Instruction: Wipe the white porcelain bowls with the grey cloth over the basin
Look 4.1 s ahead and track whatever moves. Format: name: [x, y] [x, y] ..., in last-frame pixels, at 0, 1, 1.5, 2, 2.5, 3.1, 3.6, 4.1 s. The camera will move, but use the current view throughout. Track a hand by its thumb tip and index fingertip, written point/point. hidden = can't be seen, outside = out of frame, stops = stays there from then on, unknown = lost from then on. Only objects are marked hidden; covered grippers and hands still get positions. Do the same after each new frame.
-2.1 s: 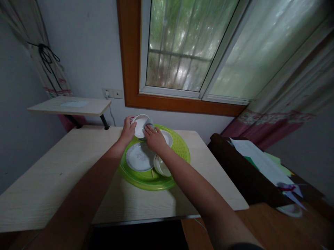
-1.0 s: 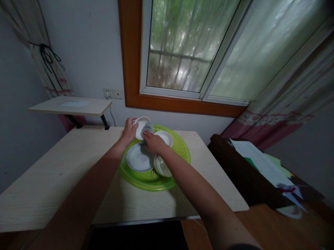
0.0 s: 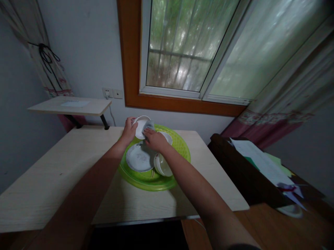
grey cloth: [148, 127] [147, 128] [149, 125] [144, 126] [144, 129] [146, 128] [148, 128] [141, 133]
right hand: [146, 141]/[143, 133] [145, 142]/[140, 135] [146, 142]/[139, 132] [141, 141]/[139, 133] [145, 137]/[146, 133] [139, 141]/[141, 140] [137, 143]/[142, 131] [134, 148]/[138, 139]

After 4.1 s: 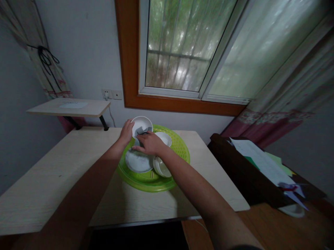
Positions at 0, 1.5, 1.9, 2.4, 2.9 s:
grey cloth: [140, 134] [136, 141] [138, 135] [139, 137] [137, 136]
right hand: [133, 149]/[137, 140] [134, 151]/[135, 135] [138, 146]/[140, 133] [138, 149]/[142, 142] [132, 150]/[134, 132]

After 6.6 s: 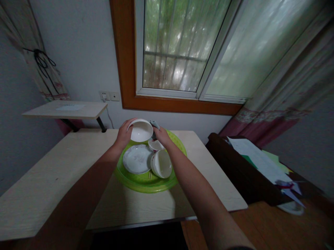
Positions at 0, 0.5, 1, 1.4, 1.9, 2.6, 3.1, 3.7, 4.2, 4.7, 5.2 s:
white porcelain bowl with floral pattern: [141, 131] [146, 130] [148, 135] [146, 135] [146, 134] [143, 133] [139, 129] [142, 131] [141, 130] [138, 128] [138, 128]
grey cloth: [154, 126] [153, 124] [154, 128] [154, 125] [156, 123] [151, 127] [146, 126] [153, 134] [155, 138] [153, 138] [156, 134]
left hand: [133, 126]/[136, 120] [136, 133]/[144, 124] [143, 135]/[150, 127] [140, 135]/[143, 125] [138, 133]/[141, 124] [142, 133]/[139, 124] [139, 130]/[134, 121] [141, 133]/[136, 122] [140, 132]/[135, 121] [137, 129]/[131, 119] [138, 130]/[131, 120]
right hand: [152, 127]/[149, 131] [154, 123]/[145, 131] [151, 125]/[148, 131] [151, 129]/[148, 129] [152, 128]/[153, 124] [148, 133]/[147, 122] [147, 129]/[145, 121] [155, 128]/[154, 118] [157, 128]/[157, 128] [158, 128]/[159, 130] [162, 122]/[162, 126]

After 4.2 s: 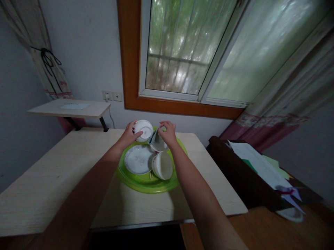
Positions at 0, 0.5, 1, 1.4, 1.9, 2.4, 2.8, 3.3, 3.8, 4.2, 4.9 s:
grey cloth: [157, 139] [155, 139] [158, 135] [151, 136] [153, 136] [154, 136] [156, 138] [159, 138] [149, 127] [144, 124] [145, 121]
right hand: [159, 129]/[159, 129] [160, 129]/[161, 131] [164, 124]/[164, 127] [158, 126]/[159, 128] [154, 130]/[158, 125] [153, 128]/[153, 129] [154, 130]/[155, 129] [164, 127]/[165, 129] [150, 131]/[147, 124] [143, 133]/[141, 124] [139, 137]/[135, 128]

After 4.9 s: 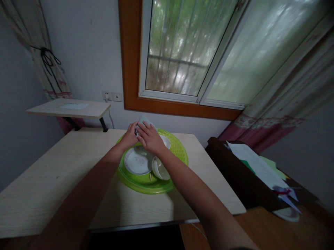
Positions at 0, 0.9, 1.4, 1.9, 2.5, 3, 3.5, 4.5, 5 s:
grey cloth: [145, 122] [145, 122] [151, 135] [148, 123] [152, 136] [148, 130] [152, 127] [149, 126] [148, 137]
left hand: [140, 136]/[140, 123] [140, 135]/[139, 123] [144, 136]/[140, 122] [144, 138]/[142, 125] [145, 138]/[142, 124] [145, 139]/[143, 125] [144, 137]/[141, 123] [139, 134]/[136, 122] [140, 132]/[132, 120]
right hand: [139, 138]/[135, 129] [138, 140]/[133, 131] [152, 128]/[150, 124] [142, 136]/[138, 128] [153, 128]/[151, 123] [148, 130]/[144, 124] [149, 131]/[147, 123] [139, 138]/[135, 129] [148, 131]/[148, 123]

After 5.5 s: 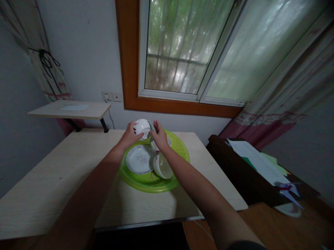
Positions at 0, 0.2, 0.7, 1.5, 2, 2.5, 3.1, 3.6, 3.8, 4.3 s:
grey cloth: [153, 129] [153, 129] [154, 129] [152, 130] [152, 132] [154, 131] [155, 129] [145, 124] [144, 123] [150, 126]
left hand: [143, 134]/[136, 122] [143, 134]/[137, 122] [145, 137]/[141, 124] [145, 137]/[142, 124] [145, 137]/[142, 124] [144, 135]/[137, 122] [145, 137]/[139, 128] [144, 137]/[138, 129] [143, 136]/[136, 128] [143, 134]/[134, 127]
right hand: [151, 130]/[155, 119] [152, 130]/[150, 124] stops

